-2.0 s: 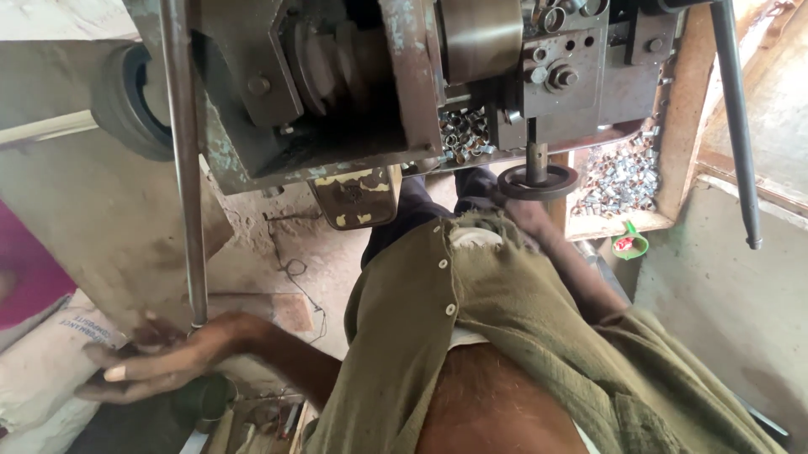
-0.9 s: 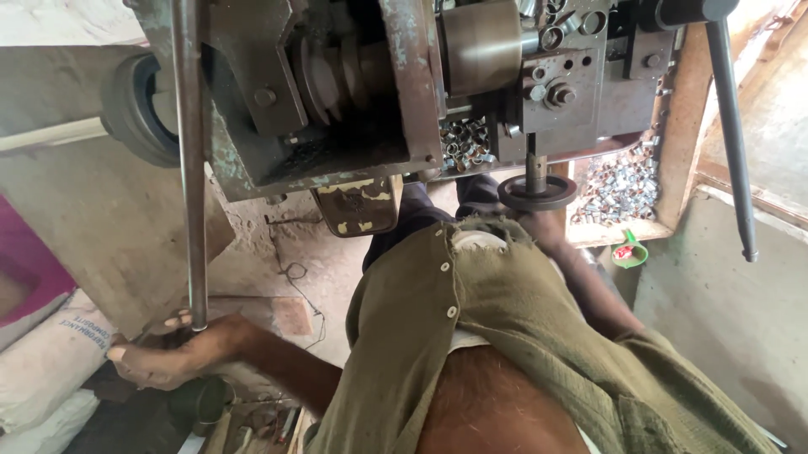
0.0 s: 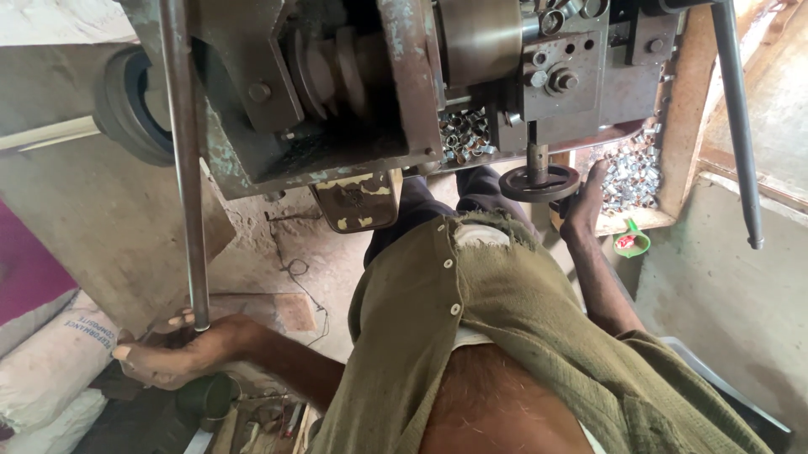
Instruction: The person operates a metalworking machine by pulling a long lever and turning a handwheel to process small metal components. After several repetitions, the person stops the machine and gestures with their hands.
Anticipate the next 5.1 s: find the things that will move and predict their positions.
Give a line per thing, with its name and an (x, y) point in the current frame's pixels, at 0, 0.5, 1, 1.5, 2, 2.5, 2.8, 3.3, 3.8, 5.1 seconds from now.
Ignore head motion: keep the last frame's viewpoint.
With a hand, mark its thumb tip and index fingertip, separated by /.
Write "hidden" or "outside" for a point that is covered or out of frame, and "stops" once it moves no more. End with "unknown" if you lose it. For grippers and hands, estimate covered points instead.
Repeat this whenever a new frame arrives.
long steel lever: (188, 161) (190, 156) (175, 155) (160, 145) (163, 144) (192, 163) (186, 162) (190, 162) (185, 164) (168, 171)
black handwheel: (539, 183) (540, 181) (533, 178) (529, 180) (524, 184) stops
left hand: (179, 319)/(124, 352) (166, 330)/(118, 338) (153, 348)/(130, 343) (121, 351)/(147, 324) (143, 359)/(117, 339) (194, 355)/(142, 380) (162, 361)/(138, 342) (164, 361)/(138, 353) (182, 344)/(156, 350) (109, 369)/(132, 337)
right hand: (609, 168)/(562, 172) (608, 167)/(561, 169) (596, 158)/(552, 160) (564, 171)/(533, 183) (515, 208)/(505, 211) (491, 202)/(489, 192) (495, 197)/(494, 192) (493, 203)/(496, 194) (494, 203)/(490, 192) (546, 203)/(526, 210)

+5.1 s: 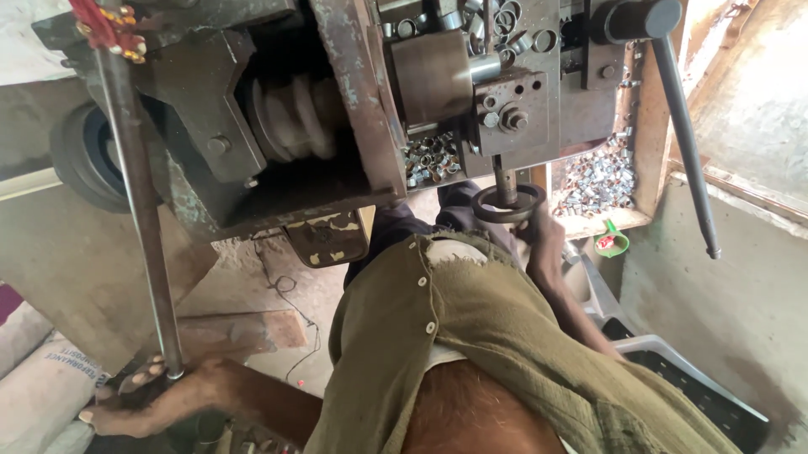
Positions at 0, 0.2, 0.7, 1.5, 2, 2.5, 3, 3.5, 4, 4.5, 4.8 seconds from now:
long steel lever: (144, 208) (142, 208) (141, 209) (137, 206) (135, 201) (130, 190) (52, 200) (36, 184) (16, 173) outside outside
black handwheel: (509, 202) (508, 204) (510, 202) (513, 205) (513, 205) (504, 216) (438, 238) (437, 146) stops
left hand: (90, 418)/(114, 382) (84, 421)/(110, 380) (90, 417)/(119, 382) (92, 417)/(122, 386) (89, 415)/(114, 386) (75, 391)/(93, 363) outside outside/(20, 274) (52, 224)/(54, 219) (254, 25)/outside (265, 9)/outside
right hand: (528, 216)/(510, 222) (572, 199)/(533, 215) (581, 186)/(548, 218) (579, 185)/(543, 182) (573, 176)/(520, 188) (547, 169)/(496, 182) (437, 217)/(425, 214) (428, 203)/(415, 199) (406, 167)/(408, 168) (478, 167)/(484, 150) (471, 166)/(471, 144)

